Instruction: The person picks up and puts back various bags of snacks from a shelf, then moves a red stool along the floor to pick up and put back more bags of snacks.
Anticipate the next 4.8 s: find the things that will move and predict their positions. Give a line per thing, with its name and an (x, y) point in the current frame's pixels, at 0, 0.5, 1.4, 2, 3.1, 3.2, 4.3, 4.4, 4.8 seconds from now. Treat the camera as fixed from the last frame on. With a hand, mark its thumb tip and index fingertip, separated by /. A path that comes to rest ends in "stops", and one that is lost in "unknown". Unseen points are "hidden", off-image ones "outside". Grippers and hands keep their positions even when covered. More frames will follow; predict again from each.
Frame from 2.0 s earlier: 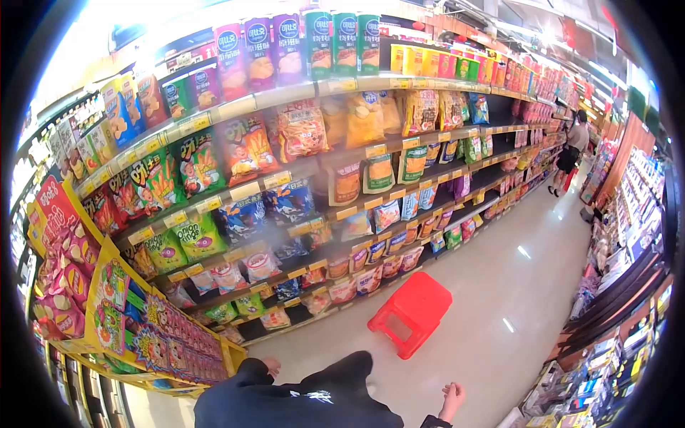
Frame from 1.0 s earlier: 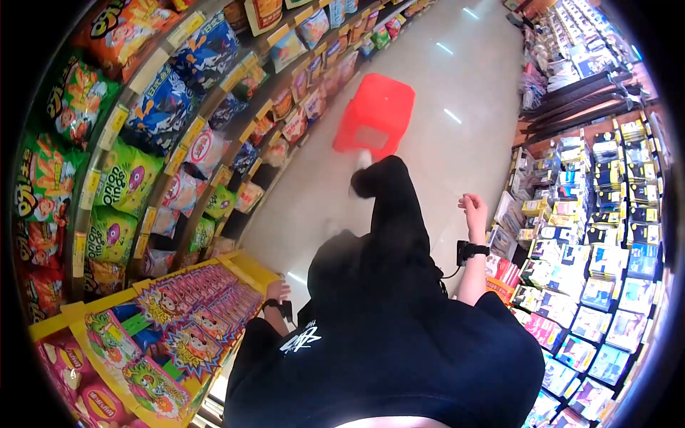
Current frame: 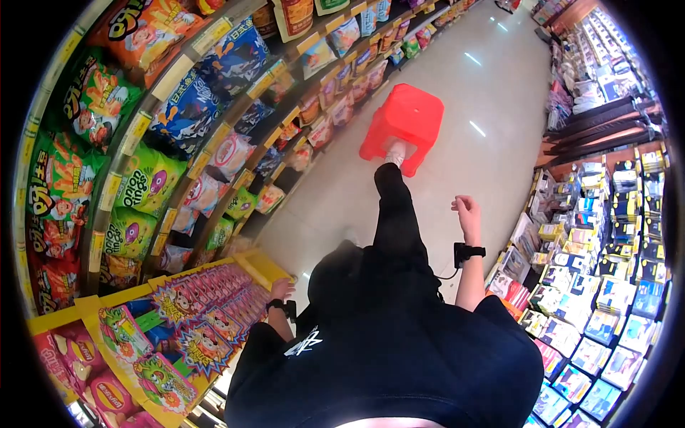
left hand: (288, 278)/(290, 279) (276, 266)/(278, 268) (294, 271)/(297, 272) (286, 255)/(288, 256) (279, 258)/(281, 258) (278, 257)/(280, 256) (359, 217)/(361, 212) (361, 215)/(363, 210) (361, 211)/(362, 207)
right hand: (459, 200)/(456, 198) (465, 216)/(462, 215) (467, 193)/(464, 192) (428, 158)/(427, 159) (402, 273)/(395, 279) (403, 274)/(397, 279) (448, 247)/(442, 252) stops

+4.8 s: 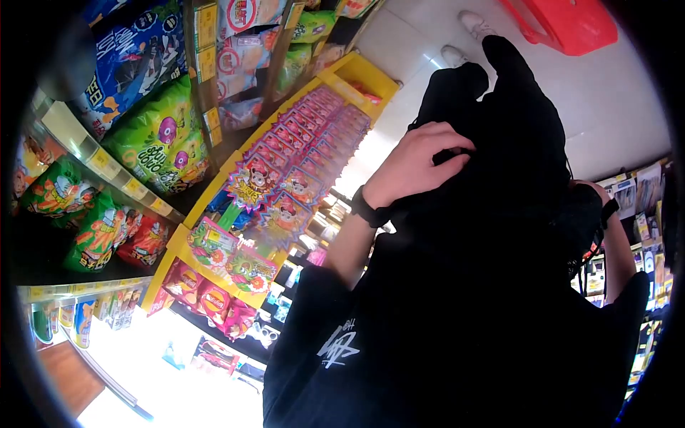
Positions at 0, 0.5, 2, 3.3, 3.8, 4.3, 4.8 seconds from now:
left hand: (463, 159)/(469, 147) (472, 152)/(477, 143) (490, 148)/(495, 139) (379, 164)/(383, 155) (383, 142)/(388, 137) (402, 157)/(408, 156) (379, 131)/(386, 127)
right hand: (572, 203)/(564, 198) (577, 202)/(569, 196) (581, 200)/(575, 192) (528, 170)/(526, 158) (511, 198)/(512, 188) (527, 191)/(530, 180) (522, 148)/(526, 141)

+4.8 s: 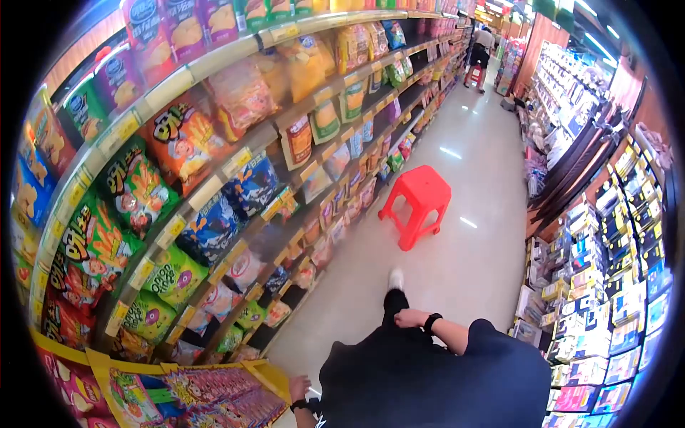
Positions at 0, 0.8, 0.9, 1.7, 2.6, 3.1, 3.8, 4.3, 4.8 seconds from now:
left hand: (304, 378)/(308, 377) (360, 299)/(358, 300) (364, 290)/(363, 294) (366, 226)/(367, 231) (369, 221)/(372, 224) (393, 217)/(392, 222) (416, 169)/(417, 173) (412, 150)/(413, 153) (408, 153)/(409, 157)
right hand: (396, 323)/(398, 323) (466, 273)/(463, 274) (477, 271)/(474, 273) (482, 222)/(479, 225) (477, 207)/(475, 210) (483, 193)/(481, 198) (488, 165)/(487, 168) (486, 147)/(484, 150) (487, 148)/(486, 152)

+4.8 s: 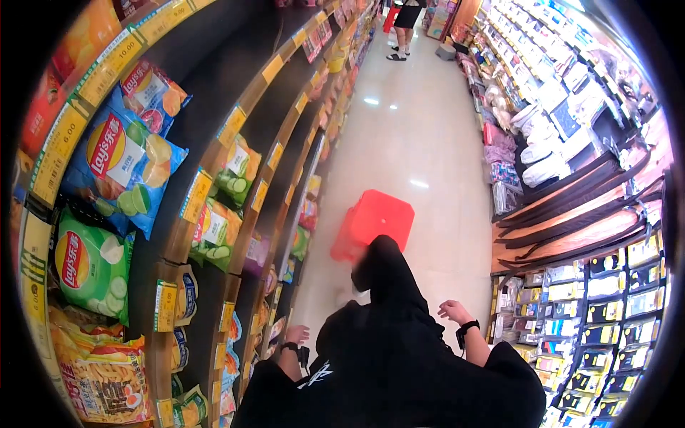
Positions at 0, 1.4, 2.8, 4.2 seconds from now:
left hand: (305, 328)/(308, 329) (355, 241)/(356, 245) (366, 93)/(364, 94) (381, 139)/(385, 141)
right hand: (443, 308)/(440, 309) (470, 259)/(467, 261) (436, 118)/(433, 121) (411, 74)/(410, 78)

